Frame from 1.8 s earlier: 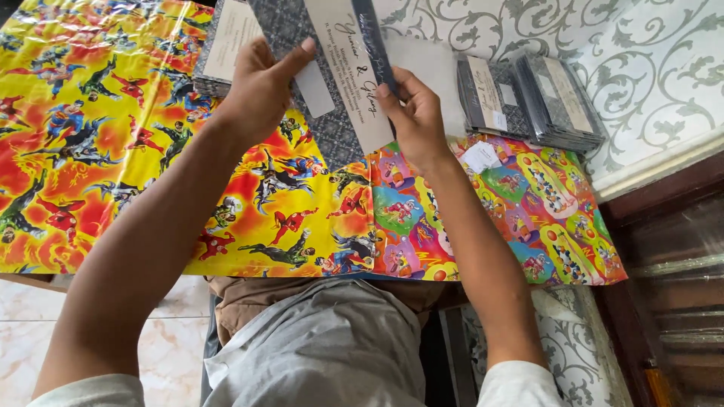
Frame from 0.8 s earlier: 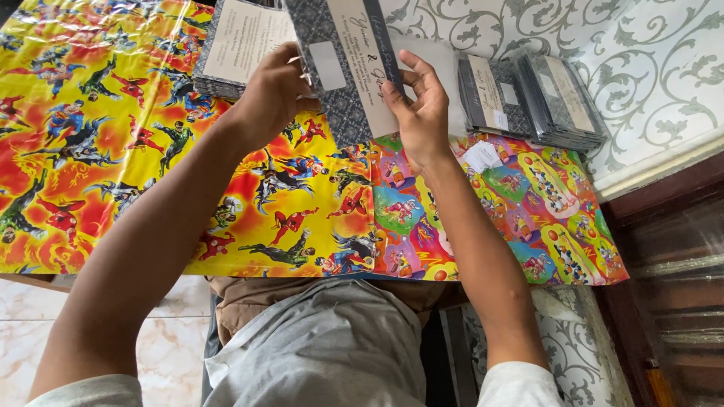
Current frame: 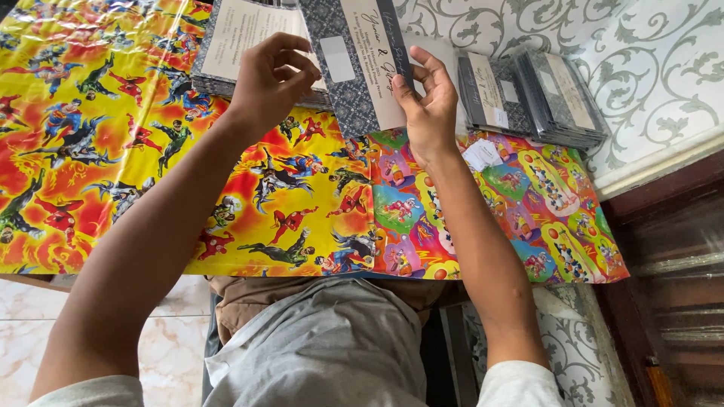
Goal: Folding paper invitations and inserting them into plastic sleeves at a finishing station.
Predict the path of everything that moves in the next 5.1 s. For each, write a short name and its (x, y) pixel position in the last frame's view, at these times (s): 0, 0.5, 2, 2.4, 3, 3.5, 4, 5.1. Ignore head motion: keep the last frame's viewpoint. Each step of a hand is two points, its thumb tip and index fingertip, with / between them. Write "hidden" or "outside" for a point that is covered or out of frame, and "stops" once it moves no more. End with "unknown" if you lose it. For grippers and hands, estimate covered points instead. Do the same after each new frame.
navy and cream folded invitation: (358, 54) (352, 55) (305, 51) (307, 52) (320, 63) (333, 67) (302, 39) (327, 56)
clear plastic sleeve: (345, 20) (342, 23) (285, 21) (289, 24) (311, 35) (326, 44) (290, 27) (322, 45)
left hand: (317, 74)/(312, 54) (316, 82)/(326, 57) (296, 38)/(303, 37) (299, 41)/(298, 46) (312, 60)/(310, 54) (321, 68)/(308, 70) (297, 39)/(289, 46) (303, 50)/(307, 52)
right hand: (395, 79)/(411, 50) (387, 80)/(404, 51) (364, 100)/(367, 100) (368, 95)/(366, 78) (385, 87)/(372, 79) (386, 78)/(373, 88) (366, 89)/(368, 77) (342, 111)/(353, 109)

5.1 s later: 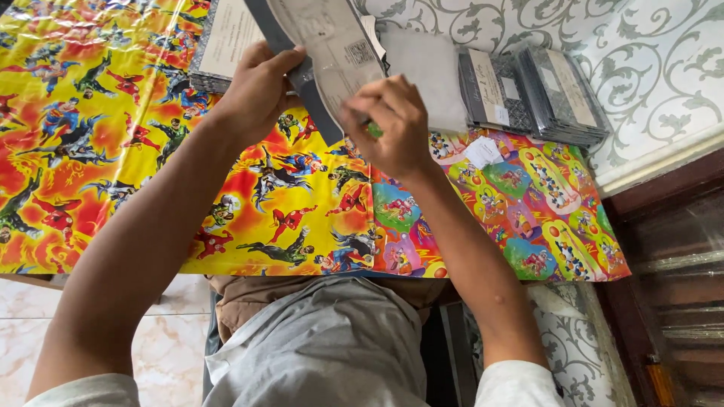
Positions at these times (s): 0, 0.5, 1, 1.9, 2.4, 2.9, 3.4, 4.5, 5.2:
navy and cream folded invitation: (326, 54) (338, 73) (339, 92) (327, 77) (337, 55) (330, 53) (330, 55) (323, 80) (315, 113)
clear plastic sleeve: (320, 43) (337, 56) (341, 70) (326, 66) (337, 52) (330, 53) (330, 55) (332, 77) (317, 112)
left hand: (301, 48)/(306, 50) (315, 58)/(320, 70) (317, 65)/(316, 80) (303, 47)/(305, 60) (322, 63)/(323, 74) (315, 57)/(318, 71) (310, 52)/(318, 68) (293, 30)/outside (299, 71)/(286, 83)
right hand: (340, 110)/(352, 108) (354, 88)/(358, 88) (349, 111)/(351, 110) (323, 162)/(342, 90) (336, 115)/(352, 73) (336, 102)/(340, 99) (332, 114)/(341, 85) (398, 68)/(394, 55) (389, 87)/(382, 78)

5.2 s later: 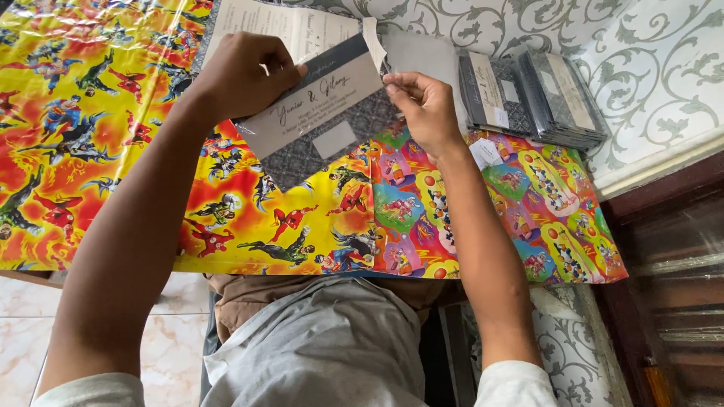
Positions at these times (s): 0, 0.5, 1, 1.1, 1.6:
navy and cream folded invitation: (317, 113) (321, 151) (328, 144) (330, 145) (335, 151)
clear plastic sleeve: (319, 112) (321, 149) (328, 142) (330, 143) (335, 148)
left hand: (302, 71)/(289, 83) (331, 75)/(328, 54) (312, 60)/(312, 64) (313, 63)/(312, 66) (312, 58)/(301, 56)
right hand: (391, 88)/(384, 79) (373, 88)/(369, 77) (376, 89)/(373, 81) (380, 87)/(374, 81) (386, 81)/(384, 74)

